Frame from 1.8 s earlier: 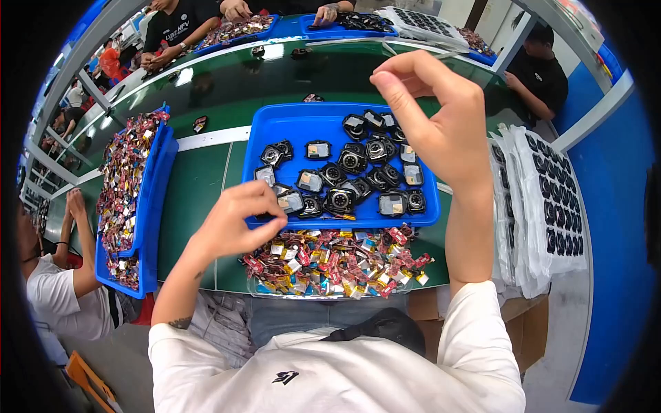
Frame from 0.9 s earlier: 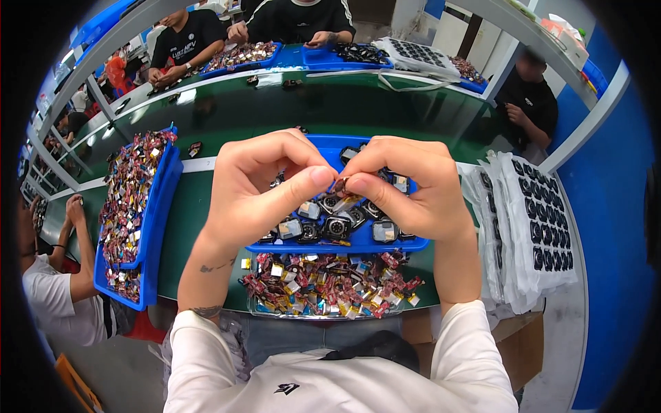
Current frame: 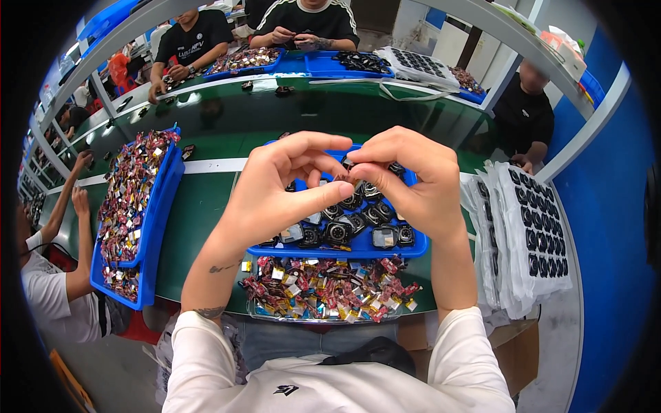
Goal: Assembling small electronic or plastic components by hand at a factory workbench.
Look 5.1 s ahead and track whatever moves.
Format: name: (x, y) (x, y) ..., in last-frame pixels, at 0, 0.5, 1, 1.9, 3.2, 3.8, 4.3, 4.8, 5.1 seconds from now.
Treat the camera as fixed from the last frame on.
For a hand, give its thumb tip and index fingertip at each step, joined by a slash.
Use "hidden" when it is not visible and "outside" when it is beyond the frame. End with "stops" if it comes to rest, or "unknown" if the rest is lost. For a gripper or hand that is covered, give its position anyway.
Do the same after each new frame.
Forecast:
red circuit board with wired battery: (344, 178) (346, 188) (346, 185) (331, 179) (325, 160) (325, 162) (331, 152) (332, 146) (342, 148)
black smartwatch case: hidden hidden hidden hidden (346, 155) (339, 148) (345, 137) (349, 139) (355, 140)
left hand: (347, 184)/(347, 151) (343, 184)/(341, 178) (344, 176)/(341, 174) (345, 177)/(343, 174) (327, 142)/(326, 147) (325, 144)/(325, 148) (338, 149)/(336, 144) (334, 150)/(326, 136) (338, 154)/(335, 151)
right hand: (358, 166)/(360, 153) (368, 174)/(372, 169) (366, 148)/(360, 162) (356, 143)/(362, 155) (343, 142)/(341, 125) (333, 152)/(338, 136) (347, 138)/(348, 132) (346, 139)/(347, 124) (354, 137)/(352, 126)

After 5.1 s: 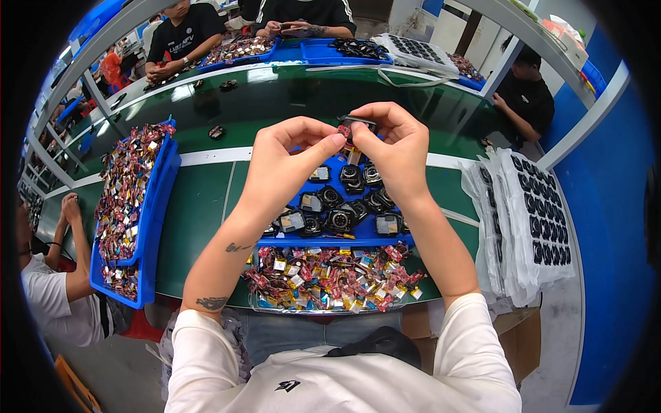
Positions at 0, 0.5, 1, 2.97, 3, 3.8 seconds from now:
red circuit board with wired battery: (344, 132) (335, 124) (339, 132) (281, 128) stops
black smartwatch case: (357, 124) (349, 118) (346, 124) (290, 128) stops
red circuit board with wired battery: hidden hidden hidden (266, 280) (263, 271) (312, 183)
left hand: (339, 138)/(336, 136) (334, 130)/(330, 124) (331, 129)/(327, 125) (254, 276)/(257, 266) (258, 274)/(258, 263) (311, 197)/(297, 189)
right hand: (356, 122)/(354, 110) (349, 124)/(344, 109) (347, 129)/(337, 111) (321, 186)/(322, 179) (317, 195)/(318, 186) (332, 187)/(323, 176)

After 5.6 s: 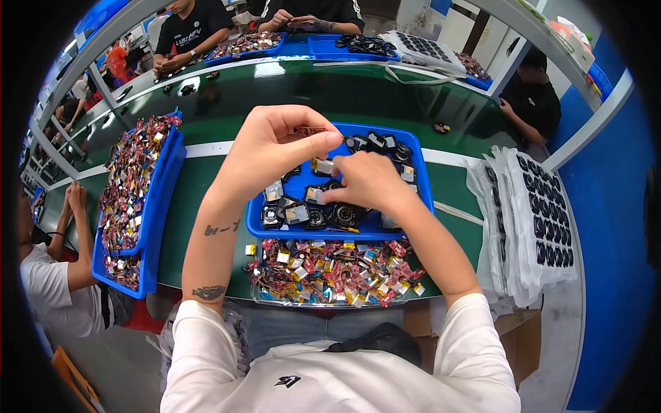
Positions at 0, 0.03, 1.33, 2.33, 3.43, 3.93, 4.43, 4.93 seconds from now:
red circuit board with wired battery: (312, 134) (311, 136) (334, 122) (377, 122) (334, 94) (262, 118) stops
black smartwatch case: (333, 188) (333, 188) (350, 115) (365, 117) (320, 88) (312, 121) stops
left hand: (336, 137)/(337, 139) (336, 138)/(335, 140) (338, 122)/(338, 120) (346, 124)/(341, 117) (310, 88)/(303, 92) (284, 101)/(277, 103) (263, 242)/(278, 227) (256, 248)/(254, 242)
right hand: (336, 191)/(346, 173) (331, 200)/(343, 179) (351, 120)/(350, 107) (361, 123)/(364, 109) (401, 90)/(401, 86) (403, 93)/(403, 91) (362, 122)/(366, 122) (332, 170)/(334, 166)

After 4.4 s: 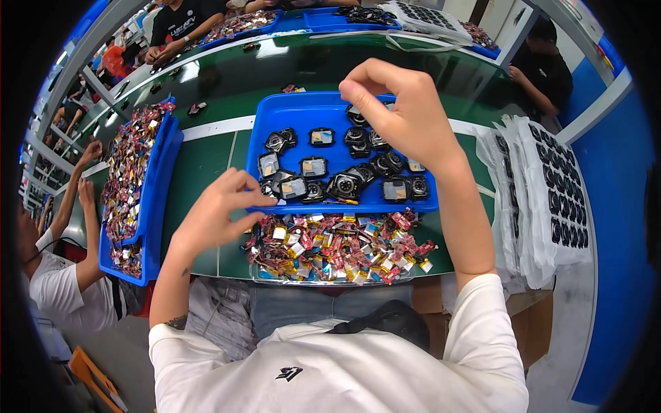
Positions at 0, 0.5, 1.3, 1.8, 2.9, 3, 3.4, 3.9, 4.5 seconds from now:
red circuit board with wired battery: hidden hidden (263, 234) (284, 200) (316, 110) (313, 115) (297, 121) (302, 129) (282, 109)
left hand: (258, 219)/(272, 203) (253, 226)/(251, 220) (257, 235)/(252, 238) (279, 204)/(264, 191) (308, 107)/(306, 98) (314, 113)/(311, 99) (319, 124)/(315, 111) (325, 131)/(320, 127) (310, 113)/(309, 110)
right hand: (349, 85)/(354, 85) (321, 138)/(323, 134) (308, 186)/(311, 174) (300, 203)/(297, 193) (337, 109)/(332, 101) (338, 105)/(334, 100) (340, 109)/(347, 107) (347, 99)/(351, 119) (358, 120)/(352, 104)

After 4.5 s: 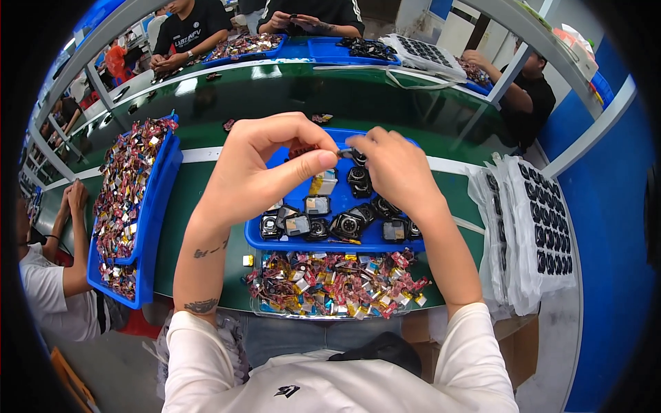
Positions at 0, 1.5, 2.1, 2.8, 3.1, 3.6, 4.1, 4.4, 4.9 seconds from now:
red circuit board with wired battery: (307, 154) (303, 161) (313, 154) (316, 152) (334, 147) (350, 146) (346, 148) (359, 157) (358, 145)
black smartwatch case: (347, 225) (334, 171) (348, 146) (342, 145) (357, 131) (360, 134) (360, 139) (370, 143) (357, 138)
left hand: (334, 161)/(332, 157) (326, 156)/(318, 161) (329, 145)/(324, 152) (328, 141)/(323, 145) (343, 142)/(336, 138) (346, 152)/(343, 154) (339, 150)/(333, 155) (353, 161)/(349, 162) (342, 148)/(335, 142)
right hand: (363, 161)/(359, 146) (329, 193)/(335, 174) (349, 140)/(347, 130) (338, 144)/(336, 131) (353, 133)/(353, 122) (360, 128)/(359, 114) (357, 133)/(358, 119) (361, 139)/(368, 126) (357, 140)/(359, 129)

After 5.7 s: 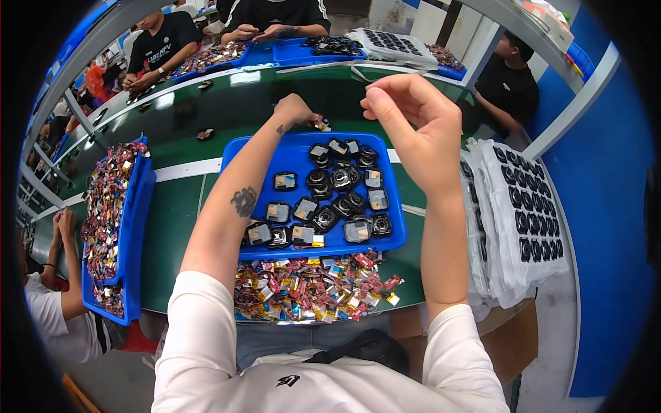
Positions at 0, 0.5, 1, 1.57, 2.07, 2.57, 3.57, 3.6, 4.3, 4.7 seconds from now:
red circuit board with wired battery: (320, 123) (271, 133) (271, 133) (271, 133) (271, 133) (271, 133) (271, 133) (271, 133) (271, 133) hidden
black smartwatch case: (310, 121) (320, 135) (320, 135) (320, 135) hidden hidden hidden hidden hidden hidden
red circuit board with wired battery: hidden hidden (263, 268) (260, 229) (306, 169) (296, 170) (260, 169) (261, 169) (266, 169) (260, 166)
left hand: (320, 120)/(306, 121) (294, 159)/(287, 165) (259, 273)/(256, 266) (259, 215)/(237, 198) (289, 184)/(280, 165) (290, 182)/(286, 152) (281, 166)/(284, 167) (281, 166)/(284, 166) (276, 165)/(283, 170) (265, 161)/(270, 162)
right hand: (376, 90)/(375, 89) (359, 96)/(355, 106) (295, 171)/(288, 163) (274, 238)/(268, 208) (296, 153)/(302, 133) (297, 154)/(299, 125) (303, 164)/(294, 149) (303, 166)/(294, 149) (300, 163)/(299, 148) (325, 165)/(321, 152)

